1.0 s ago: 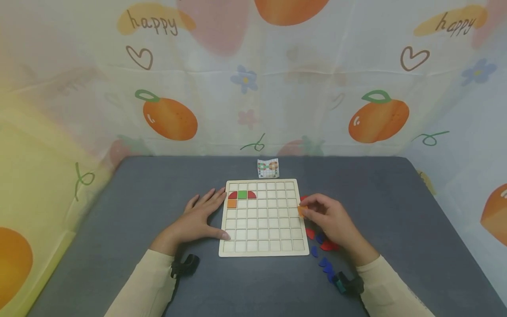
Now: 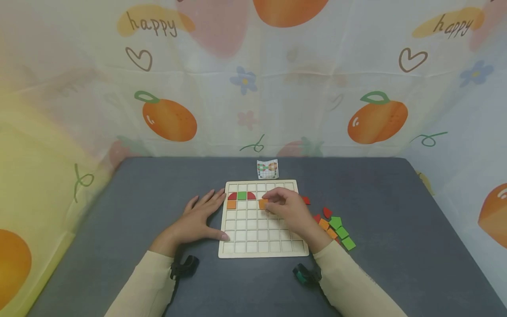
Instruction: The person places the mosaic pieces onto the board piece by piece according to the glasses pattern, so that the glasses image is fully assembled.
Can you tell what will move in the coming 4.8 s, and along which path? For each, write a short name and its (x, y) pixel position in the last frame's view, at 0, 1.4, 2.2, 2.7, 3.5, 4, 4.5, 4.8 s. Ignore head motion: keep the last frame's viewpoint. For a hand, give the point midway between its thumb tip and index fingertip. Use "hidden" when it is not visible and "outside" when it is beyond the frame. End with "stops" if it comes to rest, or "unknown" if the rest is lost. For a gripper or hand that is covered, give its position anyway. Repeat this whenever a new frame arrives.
orange square tile: (263, 204) (251, 204) stops
right hand: (259, 202) (247, 197) (250, 192) (274, 183) (306, 182) (301, 198) stops

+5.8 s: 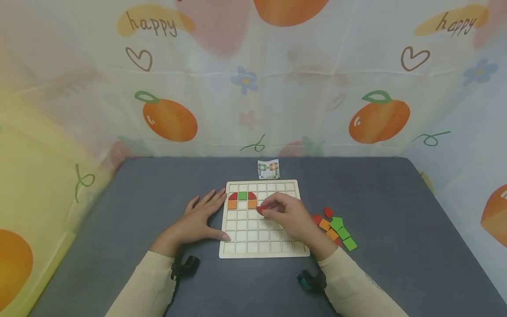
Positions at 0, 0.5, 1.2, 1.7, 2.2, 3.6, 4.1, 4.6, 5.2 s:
red quarter-circle tile: (261, 210) (235, 213) stops
right hand: (257, 210) (232, 212) (226, 213) (227, 212) (227, 208) (308, 188) (328, 200) (323, 214) (327, 211)

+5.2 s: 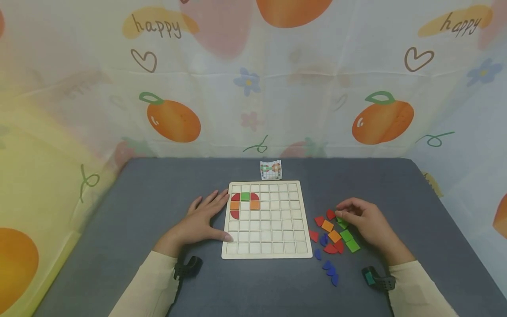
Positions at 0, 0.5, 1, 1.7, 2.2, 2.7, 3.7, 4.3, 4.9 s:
green square tile: (340, 216) (329, 210) (301, 216) (254, 218) (245, 213) stops
right hand: (330, 212) (322, 208) (296, 215) (250, 214) (240, 209) (240, 207) (269, 194) (311, 193) (330, 196)

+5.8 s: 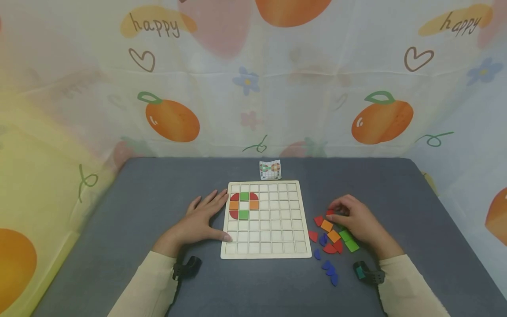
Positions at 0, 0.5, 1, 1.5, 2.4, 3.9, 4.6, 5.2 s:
red quarter-circle tile: (330, 212) (334, 210) (336, 205) (326, 204) (273, 213) (253, 214) stops
right hand: (321, 213) (324, 212) (326, 205) (317, 204) (269, 212) (248, 212) stops

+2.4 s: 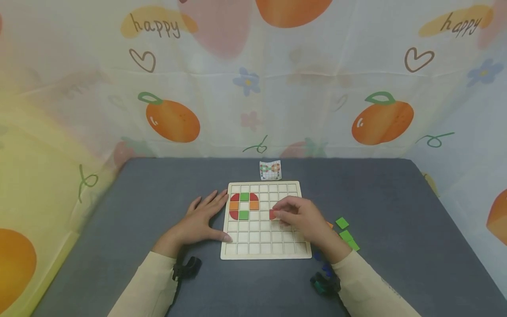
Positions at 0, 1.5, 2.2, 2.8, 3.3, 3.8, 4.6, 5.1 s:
red quarter-circle tile: (273, 214) (253, 215) stops
right hand: (269, 213) (249, 213) (246, 215) (246, 211) (264, 203) (307, 200) (335, 205) (331, 217)

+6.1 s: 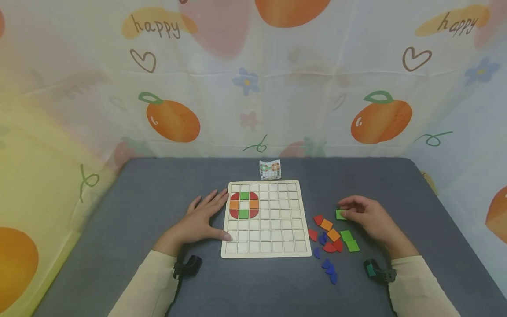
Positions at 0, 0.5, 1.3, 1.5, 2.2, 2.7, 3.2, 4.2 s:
green square tile: (341, 214) (334, 209) (312, 214) (305, 215) (277, 204) (267, 203) stops
right hand: (333, 208) (328, 206) (308, 211) (301, 212) (272, 201) (262, 199) (260, 196) (282, 189)

